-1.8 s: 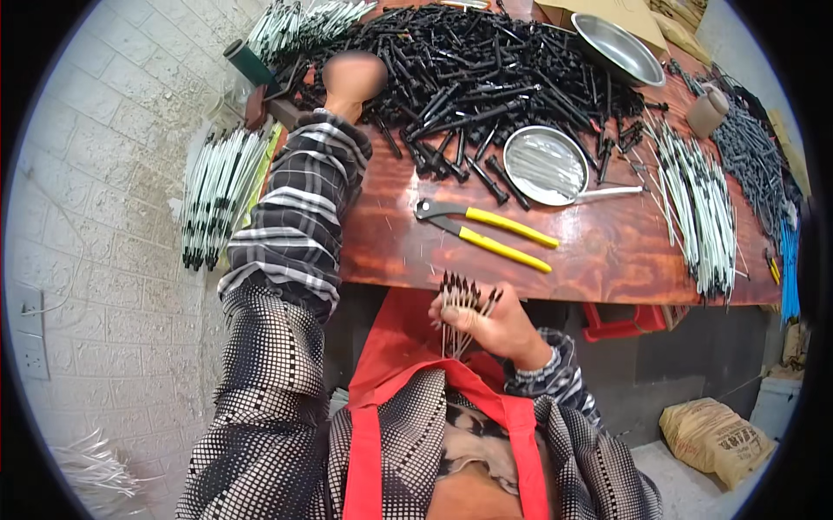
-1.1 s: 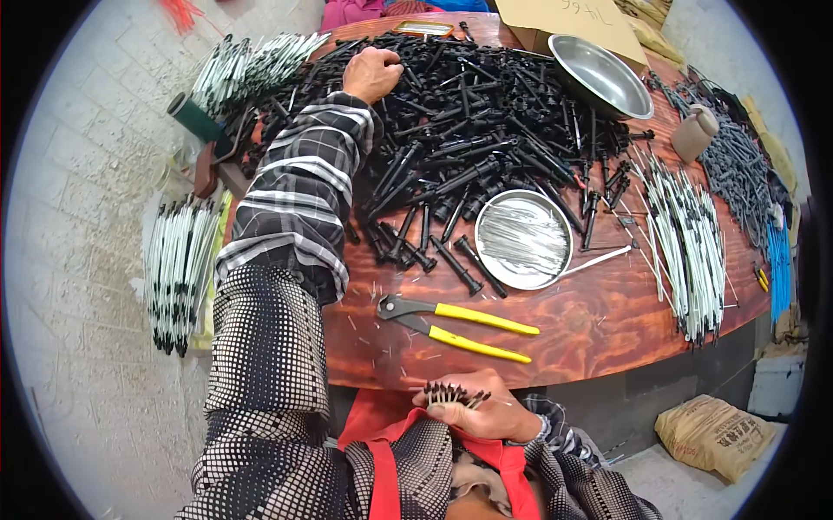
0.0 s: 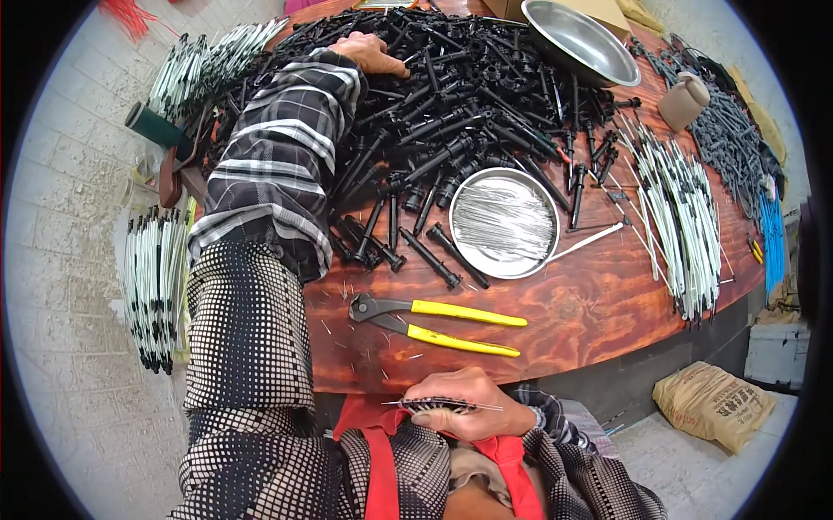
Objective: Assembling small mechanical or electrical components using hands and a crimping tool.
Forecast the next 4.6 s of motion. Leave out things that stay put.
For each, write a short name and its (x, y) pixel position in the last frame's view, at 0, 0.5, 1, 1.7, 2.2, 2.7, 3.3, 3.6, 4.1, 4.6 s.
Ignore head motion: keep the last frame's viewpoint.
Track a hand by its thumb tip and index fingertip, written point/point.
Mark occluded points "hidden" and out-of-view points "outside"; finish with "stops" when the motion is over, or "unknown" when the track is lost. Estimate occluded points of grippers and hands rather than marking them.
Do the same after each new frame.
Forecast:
left hand: (401, 78)/(380, 57) (381, 69)/(368, 69) (297, 172)/(289, 171) (281, 134)/(281, 130) (330, 124)/(360, 93) (340, 115)/(358, 87) (301, 243)/(309, 236) (326, 288)/(335, 284) (330, 277)/(330, 246) (316, 130)/(319, 120)
right hand: (418, 423)/(408, 400) (416, 422)/(407, 404) (415, 400)/(407, 386) (422, 402)/(415, 390) (422, 415)/(415, 400) (421, 413)/(412, 401) (425, 399)/(408, 364) (424, 397)/(416, 381) (427, 403)/(421, 387) (432, 404)/(424, 388)

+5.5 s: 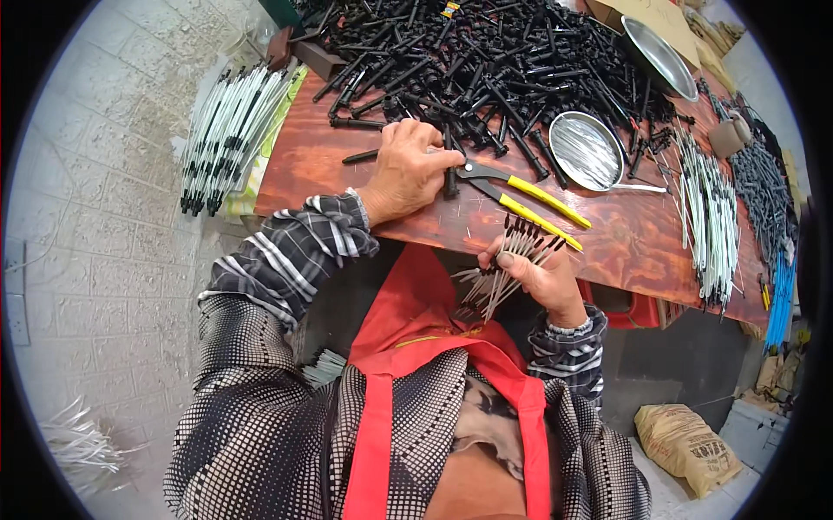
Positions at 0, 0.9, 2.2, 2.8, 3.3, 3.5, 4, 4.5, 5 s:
bundle of white ribs with black tips: (510, 264) (510, 262) (494, 269) (453, 278) (450, 273) (455, 274) (453, 277) (451, 277) (454, 291)
short black plastic hub: hidden (401, 175) (405, 180) (410, 193) (404, 187) (414, 189) (423, 185) (417, 193) (414, 245)
left hand: (437, 171)/(456, 160) (442, 87)/(441, 78) (412, 181)/(407, 155) (383, 180)/(415, 156) (379, 173)/(410, 147) (387, 171)/(418, 154) (395, 166)/(432, 149) (391, 174)/(425, 153) (415, 220)/(433, 205)
right hand: (503, 259)/(494, 251) (501, 261)/(491, 253) (493, 249)/(481, 246) (435, 263)/(428, 239) (429, 259)/(421, 230) (433, 261)/(425, 232) (431, 264)/(426, 243) (434, 264)/(429, 247) (438, 271)/(427, 257)

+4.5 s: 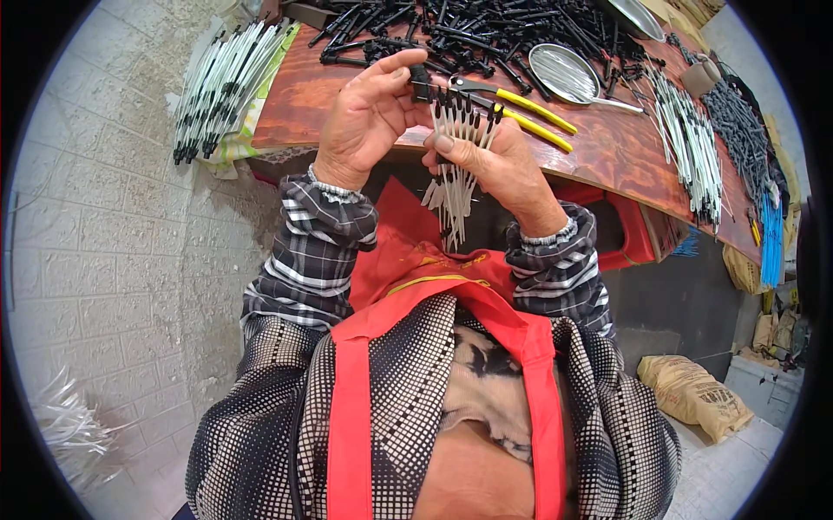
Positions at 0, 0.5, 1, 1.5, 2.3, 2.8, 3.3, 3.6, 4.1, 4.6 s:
bundle of white ribs with black tips: (457, 157) (462, 164) (466, 162) (469, 159) (473, 160) (487, 159) (487, 156) (483, 157) (485, 159) (477, 151)
short black plastic hub: (420, 82) (422, 117) (420, 119) (433, 113) (439, 113) (459, 105) (461, 100) (455, 101) (444, 112) (434, 75)
left hand: (397, 67)/(424, 54) (422, 97)/(436, 88) (437, 97)/(444, 90) (434, 105)/(448, 88) (451, 120)/(456, 100) (470, 118)/(475, 98) (471, 112)/(474, 97) (465, 112)/(468, 98) (443, 105)/(454, 91) (413, 63)/(433, 50)
right hand: (440, 141)/(433, 133) (446, 140)/(433, 137) (449, 150)/(438, 143) (454, 138)/(439, 138) (461, 147)/(444, 139) (477, 139)/(459, 132) (477, 134)/(465, 138) (473, 133)/(459, 138) (474, 134)/(460, 134) (468, 127)/(454, 134)

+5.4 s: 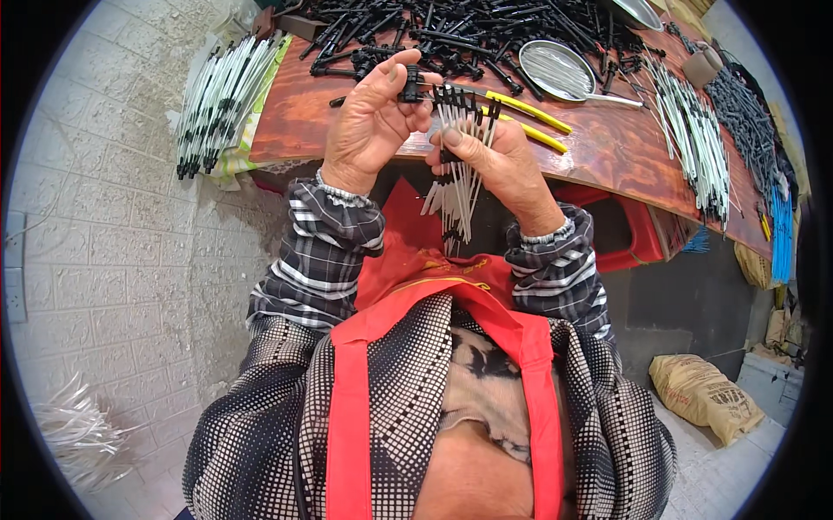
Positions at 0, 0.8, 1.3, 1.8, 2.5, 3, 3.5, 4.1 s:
short black plastic hub: (410, 83) (422, 80) (427, 81) (426, 84) (421, 86) (421, 89) (425, 91) (431, 84)
left hand: (391, 70)/(414, 60) (399, 70)/(423, 56) (401, 65)/(427, 53) (410, 83)/(429, 55) (436, 104)/(425, 68) (439, 104)/(425, 70) (441, 107)/(437, 68) (431, 90)/(437, 69)
right hand: (447, 133)/(435, 140) (438, 133)/(428, 143) (440, 135)/(428, 141) (439, 138)/(427, 139) (434, 142)/(424, 146) (435, 142)/(433, 160) (438, 143)/(434, 161) (439, 141)/(430, 153)

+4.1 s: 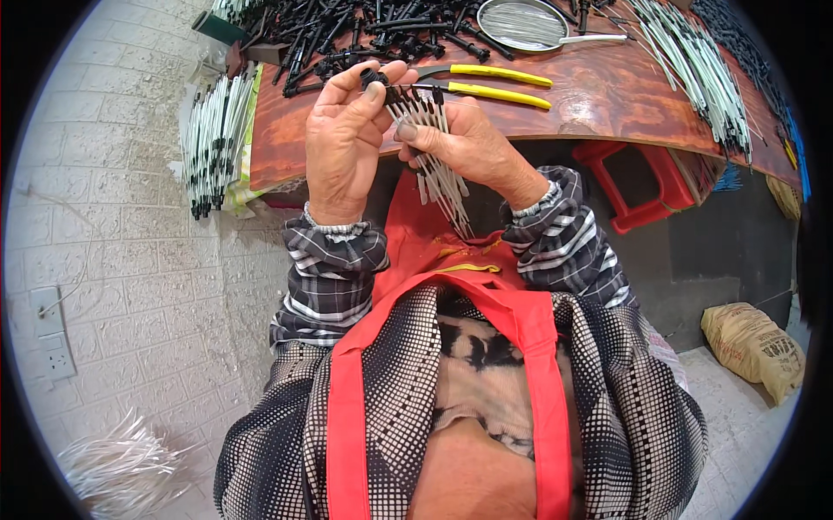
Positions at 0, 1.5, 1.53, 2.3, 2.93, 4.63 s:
left hand: (373, 87)/(377, 63) (346, 86)/(375, 73) (348, 84)/(376, 71) (334, 84)/(363, 71) (341, 81)/(363, 61) (343, 77)/(368, 65)
right hand: (401, 133)/(400, 146) (398, 132)/(396, 140) (399, 131)/(397, 139) (400, 129)/(392, 130) (400, 127)/(395, 132) unknown

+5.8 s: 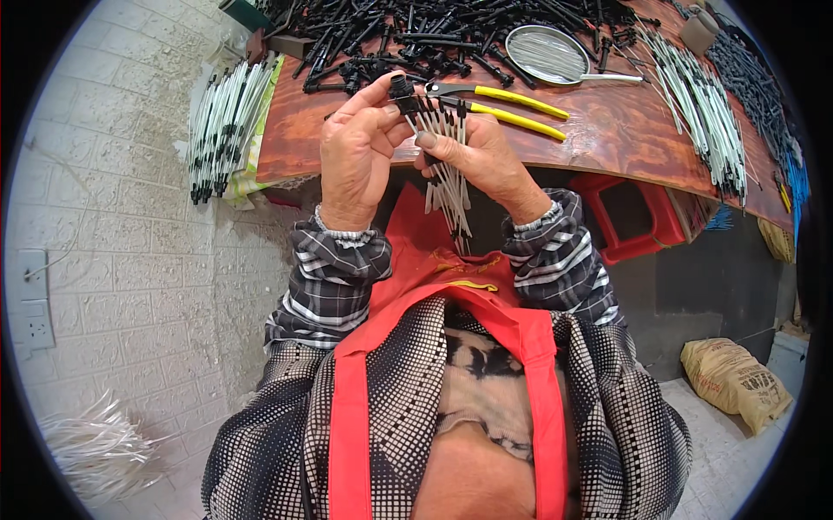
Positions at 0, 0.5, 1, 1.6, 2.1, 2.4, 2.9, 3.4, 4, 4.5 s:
right hand: (423, 140)/(418, 146) (419, 143)/(416, 146) (417, 147)/(409, 152) (419, 151)/(413, 155) (413, 148)/(411, 158) (415, 146)/(412, 155) (410, 139)/(407, 148) (411, 141)/(412, 154) (410, 142)/(416, 158) (404, 150)/(411, 161)

